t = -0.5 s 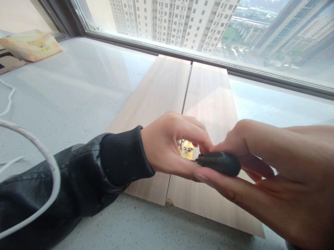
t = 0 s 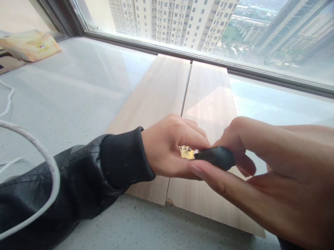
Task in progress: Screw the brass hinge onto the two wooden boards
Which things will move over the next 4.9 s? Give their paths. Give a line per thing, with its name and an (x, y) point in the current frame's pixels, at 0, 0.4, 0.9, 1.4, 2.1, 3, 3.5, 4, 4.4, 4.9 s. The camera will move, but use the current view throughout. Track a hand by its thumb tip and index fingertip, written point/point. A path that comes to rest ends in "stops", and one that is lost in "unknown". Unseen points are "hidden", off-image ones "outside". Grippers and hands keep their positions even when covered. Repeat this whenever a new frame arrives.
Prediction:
black-handled screwdriver: (212, 157) hidden (214, 156) (216, 165) (216, 169) (213, 163) (212, 161) (214, 166) hidden (212, 163)
left hand: (220, 182)/(200, 175) (213, 184)/(220, 197) (218, 177)/(203, 172) (214, 185)/(219, 188) (214, 182)/(219, 186) (222, 191)/(211, 183) (209, 183)/(201, 179) (213, 187)/(205, 181) (211, 186)/(216, 194) (224, 206)/(219, 181)

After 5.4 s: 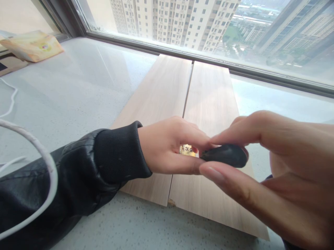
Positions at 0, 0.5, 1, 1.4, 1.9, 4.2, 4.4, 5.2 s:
black-handled screwdriver: (221, 155) (219, 154) (221, 157) (216, 155) (215, 170) hidden (224, 150) (224, 148)
left hand: (214, 176)/(217, 178) (214, 185)/(216, 174) (211, 177)/(217, 179) (216, 174)/(226, 182) (216, 183)/(206, 181) (221, 173)/(222, 171) (221, 172)/(231, 172) (210, 165)/(217, 165)
right hand: (197, 161)/(215, 161) (201, 159)/(236, 164) (208, 166)/(220, 158) (199, 162)/(210, 152) unknown

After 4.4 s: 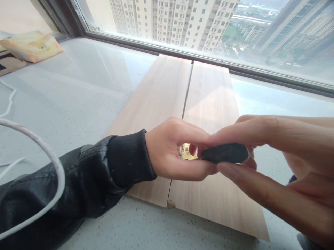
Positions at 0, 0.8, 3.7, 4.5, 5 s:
black-handled screwdriver: (222, 153) (222, 151) hidden (241, 134) (229, 135)
light wooden board: (153, 114) (153, 114) (150, 122) (151, 118) (152, 117)
left hand: (219, 172)/(229, 172) (210, 166)/(216, 166) (123, 106)/(113, 121) (131, 112)/(130, 99) (133, 115)/(133, 100)
right hand: (217, 162)/(222, 161) (212, 162)/(210, 151) unknown

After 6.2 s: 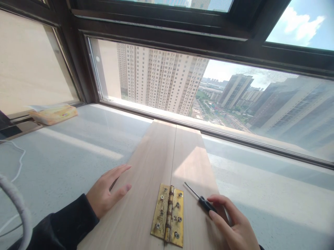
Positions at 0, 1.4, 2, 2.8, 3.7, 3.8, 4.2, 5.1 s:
black-handled screwdriver: (202, 201) (203, 201) (202, 201) (202, 201) (210, 200) (209, 195) (196, 192) (192, 196)
right hand: (212, 208)/(212, 202) (214, 207)/(212, 203) (214, 207)/(211, 203) (209, 213)/(208, 202) (225, 206)/(217, 191) (220, 199)/(214, 184) (202, 196)/(203, 179) (198, 202)/(198, 192)

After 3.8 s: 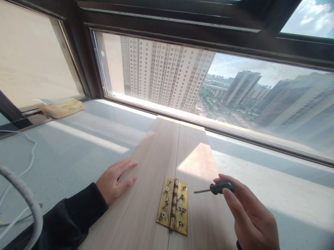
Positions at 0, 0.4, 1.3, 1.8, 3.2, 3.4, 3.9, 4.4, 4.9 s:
black-handled screwdriver: (214, 188) (202, 185) (198, 188) (198, 187) (200, 192) (203, 194) (216, 191) (208, 221) (210, 221)
right hand: (227, 192)/(220, 178) (208, 189)/(210, 173) (204, 194)/(204, 185) (204, 192)/(205, 180) (201, 194)/(202, 189) (201, 190)/(208, 198) (214, 192)/(220, 192) (205, 231)/(210, 214) (207, 229)/(211, 210)

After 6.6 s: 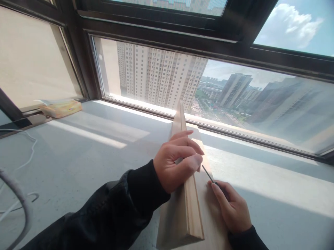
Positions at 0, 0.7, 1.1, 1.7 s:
light wooden board: (184, 174) (166, 171) (150, 165) (146, 165)
left hand: (199, 156)/(200, 176) (176, 153)/(184, 162) (156, 126)/(150, 112) (138, 127)/(142, 122)

